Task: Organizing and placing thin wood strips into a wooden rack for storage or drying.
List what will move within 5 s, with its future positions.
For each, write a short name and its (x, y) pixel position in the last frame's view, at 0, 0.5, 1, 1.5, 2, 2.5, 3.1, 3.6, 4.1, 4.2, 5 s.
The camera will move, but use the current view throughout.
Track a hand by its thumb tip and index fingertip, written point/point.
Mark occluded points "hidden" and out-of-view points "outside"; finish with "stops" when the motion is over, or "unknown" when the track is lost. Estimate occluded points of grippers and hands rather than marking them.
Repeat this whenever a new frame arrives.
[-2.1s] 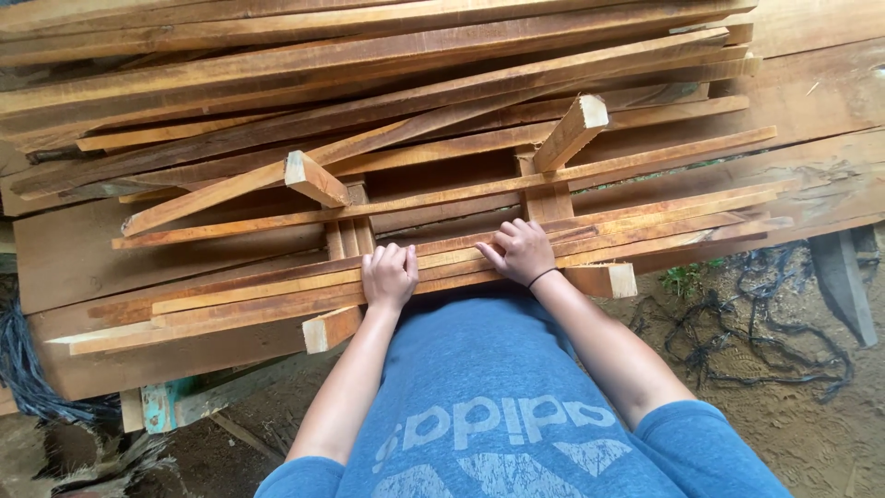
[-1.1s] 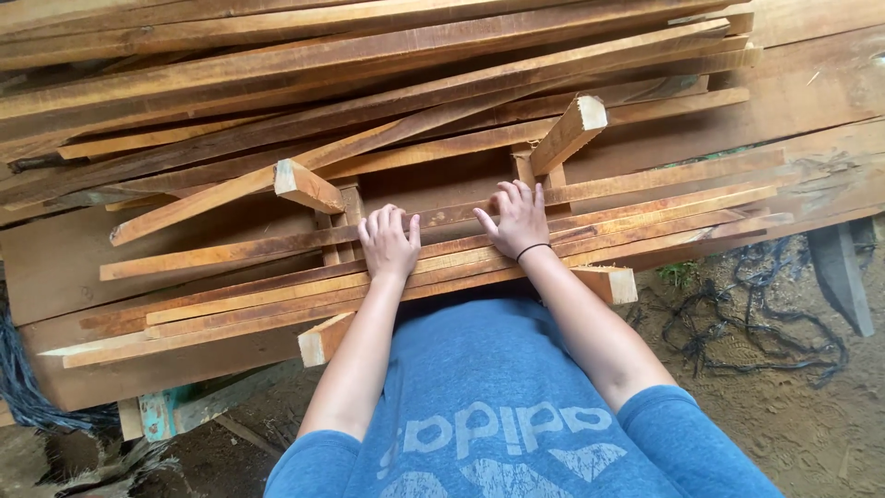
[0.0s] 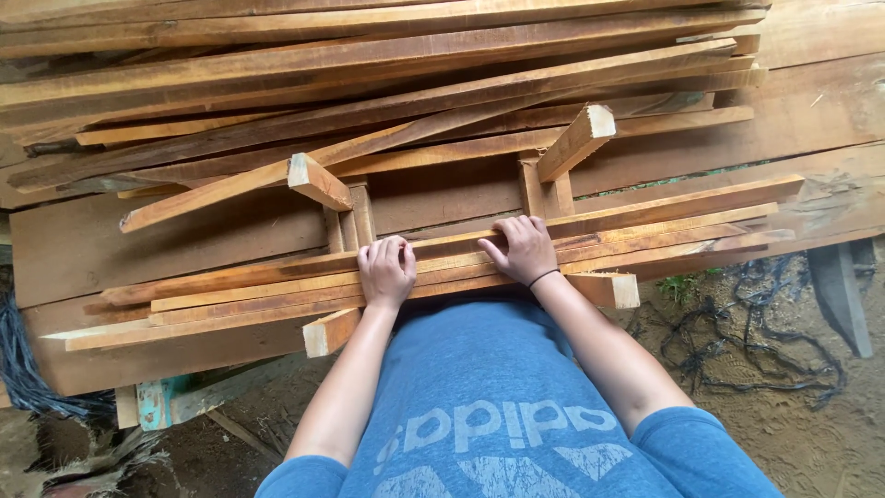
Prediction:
long orange wood strip: (454, 243) (451, 249) (457, 246) (456, 193) stops
golden wood strip with dark knot: (456, 261) (457, 261) (460, 258) (463, 204) stops
short brown wood strip: (449, 274) (450, 275) (451, 272) (452, 218) stops
tan wood strip with pale end: (440, 288) (440, 288) (440, 286) (438, 234) (441, 253) (444, 270) (442, 276) (442, 284) stops
thin reddish-orange wood strip: hidden hidden hidden hidden hidden (446, 244) (446, 244) (446, 244) (448, 261) (447, 262) (450, 270)
left hand: (409, 247)/(406, 245) (415, 255)/(410, 250) (418, 291)/(412, 241) (412, 255)/(393, 200) (426, 285)/(398, 239) (413, 294)/(407, 270) (415, 291)/(408, 267) (421, 267)/(413, 257) (421, 265)/(411, 262) (414, 265)/(404, 255) (418, 266)/(406, 266)
right hand: (483, 241)/(494, 228) (482, 249)/(491, 236) (493, 288)/(480, 233) (495, 242)/(489, 181) (490, 275)/(491, 233) (494, 272)/(493, 254) (497, 278)/(492, 257) (490, 266)/(493, 247) (488, 255)/(506, 249) (487, 258)/(503, 248) (486, 263)/(496, 252)

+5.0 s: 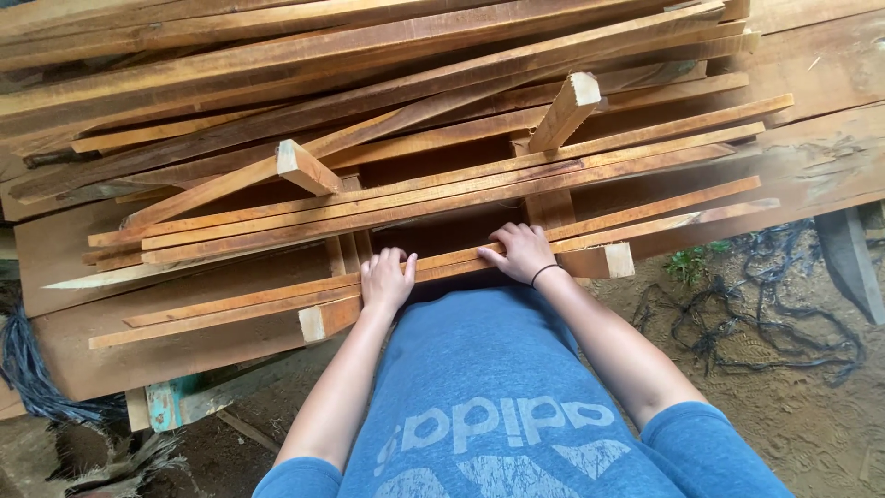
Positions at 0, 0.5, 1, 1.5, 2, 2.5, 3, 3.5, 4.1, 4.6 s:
short brown wood strip: (441, 203) (443, 218) (441, 235) (445, 236) (443, 239) (446, 241) (450, 239) (450, 243) (444, 242) (443, 238)
left hand: (415, 257)/(403, 259) (416, 263)/(391, 232) (413, 261)/(394, 240) (417, 255)/(394, 238) (419, 254)/(393, 238) (408, 251)/(394, 242) (420, 252)/(402, 241) (422, 259)/(407, 243) (419, 250)/(408, 246) (421, 244)/(409, 236)
right hand: (482, 252)/(493, 240) (480, 253)/(500, 208) (487, 250)/(500, 218) (482, 243)/(493, 216) (483, 250)/(492, 219) (479, 242)/(491, 219) (474, 248)/(485, 220) (473, 244)/(481, 225) (468, 250)/(475, 227) (465, 242)/(474, 219)

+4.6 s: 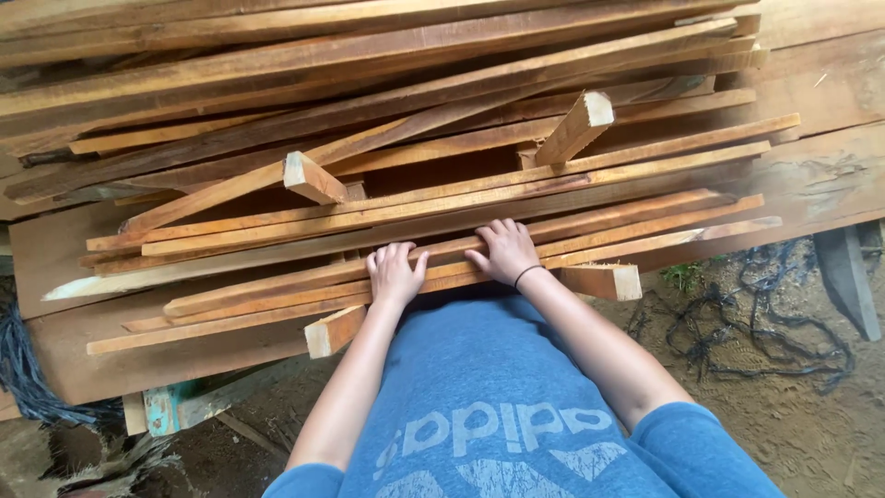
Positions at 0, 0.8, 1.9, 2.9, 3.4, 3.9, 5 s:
short brown wood strip: (448, 250) (454, 279) (447, 286) (458, 279) stops
pale pointed wood strip: (425, 227) (425, 227) (425, 227) (429, 230) (430, 254) (431, 259) (428, 244)
left hand: (425, 255)/(413, 246) (419, 301)/(416, 283) (411, 307)/(417, 287) (415, 244)/(404, 234) (425, 247)/(404, 248) (413, 243)/(402, 260) (413, 239)/(399, 247)
right hand: (470, 254)/(479, 232) (493, 286)/(487, 268) (495, 291)/(489, 275) (483, 240)/(490, 226) (477, 244)/(494, 233) (480, 245)/(500, 246) (486, 241)/(495, 226)

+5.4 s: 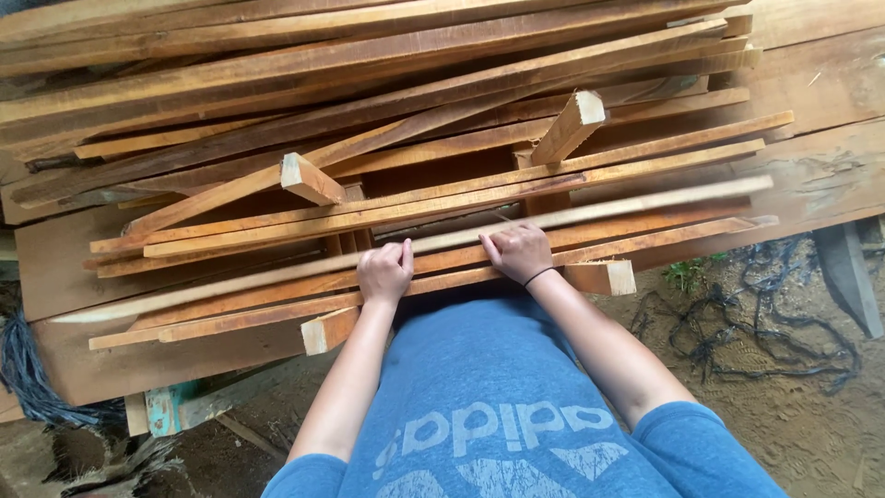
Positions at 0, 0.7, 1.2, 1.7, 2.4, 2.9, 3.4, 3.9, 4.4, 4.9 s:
pale pointed wood strip: (429, 243) (425, 228) (425, 228) (425, 228) (425, 228) (422, 227) (434, 247) (434, 251) (427, 251) (430, 257)
left hand: (408, 243)/(405, 258) (409, 245)/(401, 262) (405, 249)/(400, 262) (408, 249)/(404, 264) (406, 249)/(400, 263) (419, 250)/(393, 231) (417, 245)/(403, 251) (415, 244)/(400, 244) (413, 243)/(406, 249) (410, 247)/(406, 262)
right hand: (484, 239)/(494, 245) (477, 237)/(496, 252) (475, 242)/(491, 245) (474, 243)/(493, 249) (482, 237)/(498, 249) (475, 238)/(491, 212) (475, 240)/(490, 228) (475, 242)/(491, 222) (480, 241)/(491, 230) (483, 237)/(501, 242)

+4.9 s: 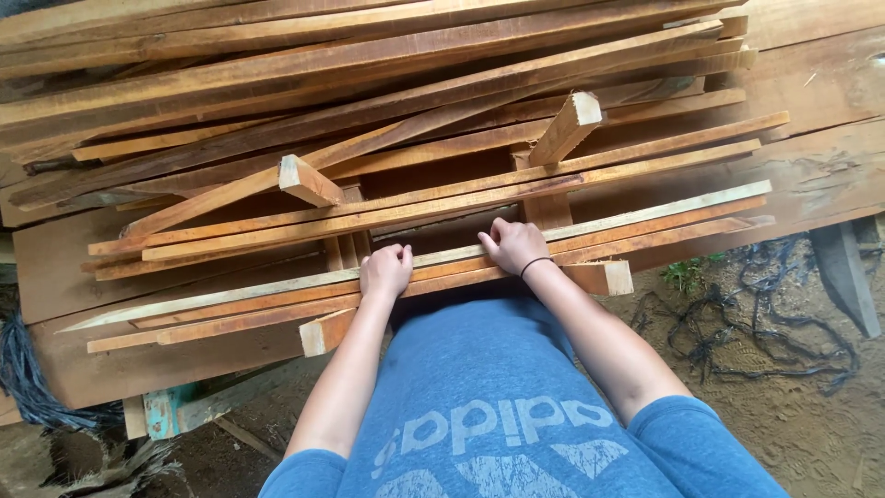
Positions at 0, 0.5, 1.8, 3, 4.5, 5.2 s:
golden wood strip with dark knot: (452, 203) (452, 211) (460, 235) stops
left hand: (409, 249)/(405, 264) (415, 248)/(387, 218) (409, 243)/(396, 241) (408, 240)/(402, 250) (408, 245)/(399, 239) (411, 240)/(401, 240)
right hand: (482, 239)/(500, 244) (477, 236)/(492, 198) (476, 240)/(491, 220) (475, 240)/(486, 235) (471, 236)/(487, 215) (472, 237)/(488, 222)

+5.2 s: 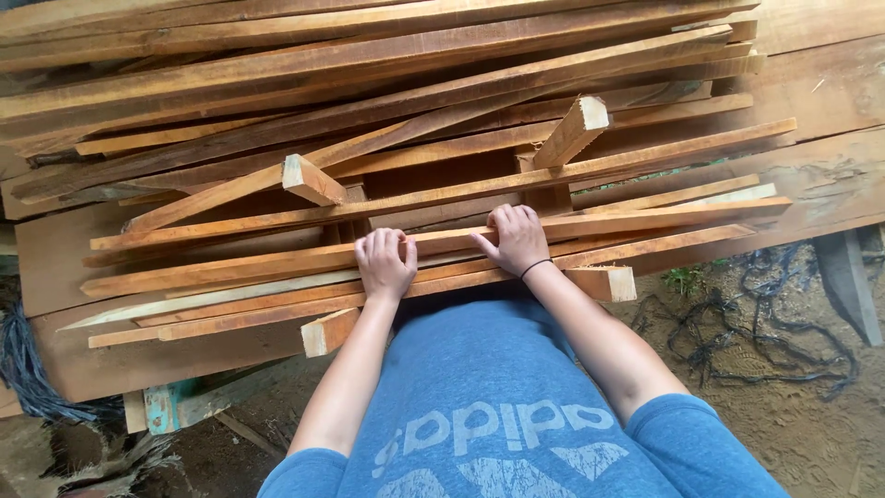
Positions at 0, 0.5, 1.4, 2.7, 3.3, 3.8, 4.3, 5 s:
long red-brown wood strip: (442, 242) (442, 256) (448, 275) hidden hidden hidden hidden hidden
left hand: (413, 239)/(403, 239) (412, 253)/(408, 250) (420, 260)/(414, 270) (412, 244)/(408, 245) (414, 243)/(408, 249) (418, 245)/(412, 250) (414, 244)/(411, 258) (407, 235)/(407, 257)
right hand: (474, 237)/(491, 223) (477, 247)/(496, 244) (476, 255)/(488, 254) (473, 245)/(486, 228) (472, 247)/(488, 232) (474, 248)/(485, 241) (476, 247)/(485, 250) (470, 233)/(485, 246)

